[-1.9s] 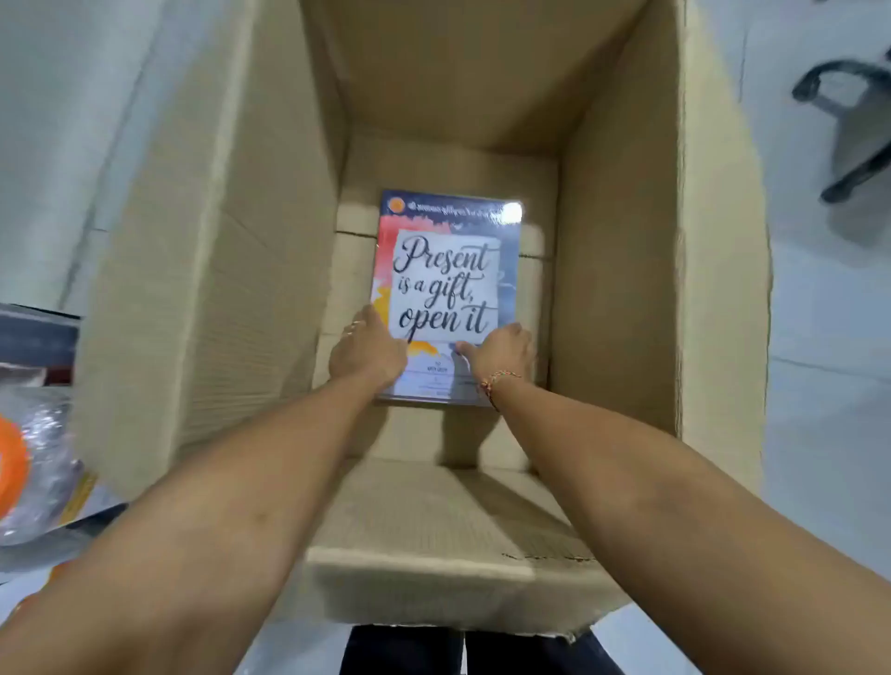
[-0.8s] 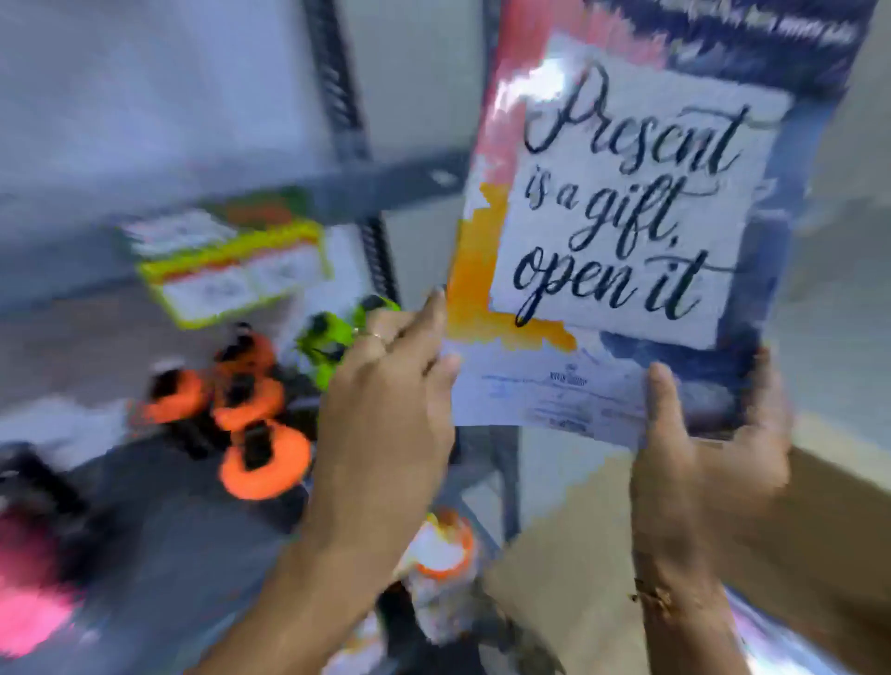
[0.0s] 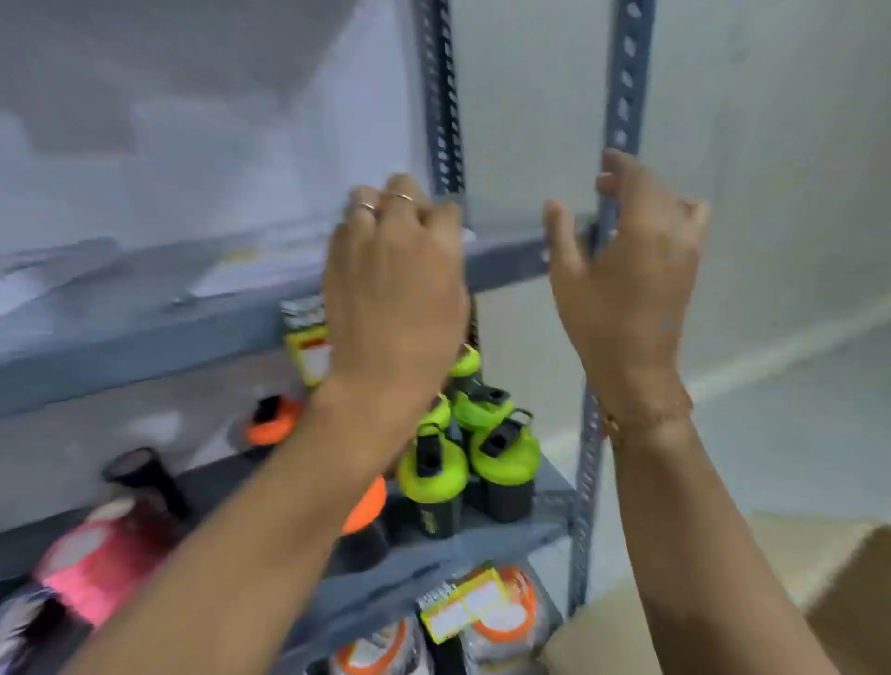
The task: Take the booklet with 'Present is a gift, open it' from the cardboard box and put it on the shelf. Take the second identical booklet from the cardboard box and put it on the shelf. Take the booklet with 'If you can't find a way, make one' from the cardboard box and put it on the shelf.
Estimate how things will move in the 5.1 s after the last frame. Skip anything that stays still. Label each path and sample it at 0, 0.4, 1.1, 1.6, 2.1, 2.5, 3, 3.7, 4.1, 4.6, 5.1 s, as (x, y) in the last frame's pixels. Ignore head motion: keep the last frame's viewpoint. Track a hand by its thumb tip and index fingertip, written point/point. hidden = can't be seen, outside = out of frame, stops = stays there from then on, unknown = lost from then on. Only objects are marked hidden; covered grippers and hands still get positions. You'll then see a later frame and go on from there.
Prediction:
'Present is a gift, open it' booklet: outside outside outside (863, 436) (288, 131) (370, 218) hidden hidden hidden hidden hidden
'If you can't find a way, make one' booklet: hidden hidden hidden outside outside outside outside outside outside (277, 94) (327, 237)
left hand: (477, 280)/(480, 261) outside outside (622, 476)/(615, 425) (209, 188)/(199, 209) (295, 190)/(281, 178) outside outside (744, 604)/(748, 550) (150, 148)/(138, 190) (301, 192)/(290, 173)
right hand: (604, 227)/(639, 204) outside outside (841, 516)/outside (411, 141)/(417, 143) (463, 167)/(468, 156) outside outside outside (434, 137)/(453, 94) (540, 156)/(530, 147)

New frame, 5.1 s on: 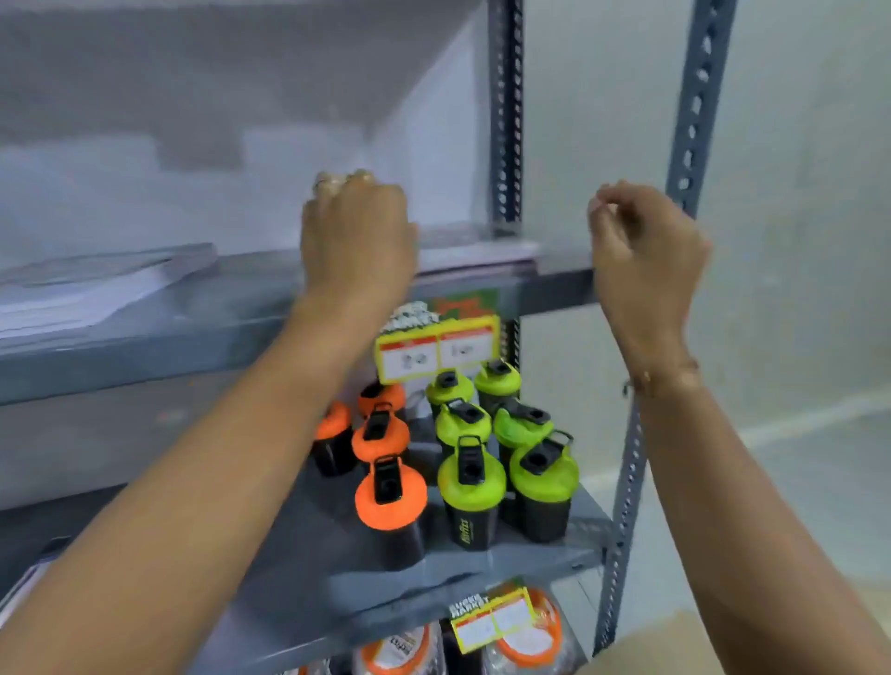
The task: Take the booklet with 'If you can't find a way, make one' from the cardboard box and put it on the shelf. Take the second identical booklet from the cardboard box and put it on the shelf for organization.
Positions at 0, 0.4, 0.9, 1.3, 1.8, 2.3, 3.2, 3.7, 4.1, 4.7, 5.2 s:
'If you can't find a way, make one' booklet: outside outside outside outside (797, 265) (397, 161) (402, 230) stops
left hand: (398, 217)/(388, 201) outside outside outside (560, 379)/(531, 308) (312, 211)/(297, 228) (348, 272)/(322, 248) (345, 267)/(322, 242) (345, 267)/(316, 240) (336, 263)/(304, 236) (325, 266)/(298, 239)
right hand: (611, 199)/(602, 190) outside outside outside (821, 422)/outside (498, 148)/(493, 145) (485, 254)/(478, 233) (490, 245)/(489, 228) (493, 242)/(497, 226) (493, 240)/(500, 221) (504, 241)/(509, 223)

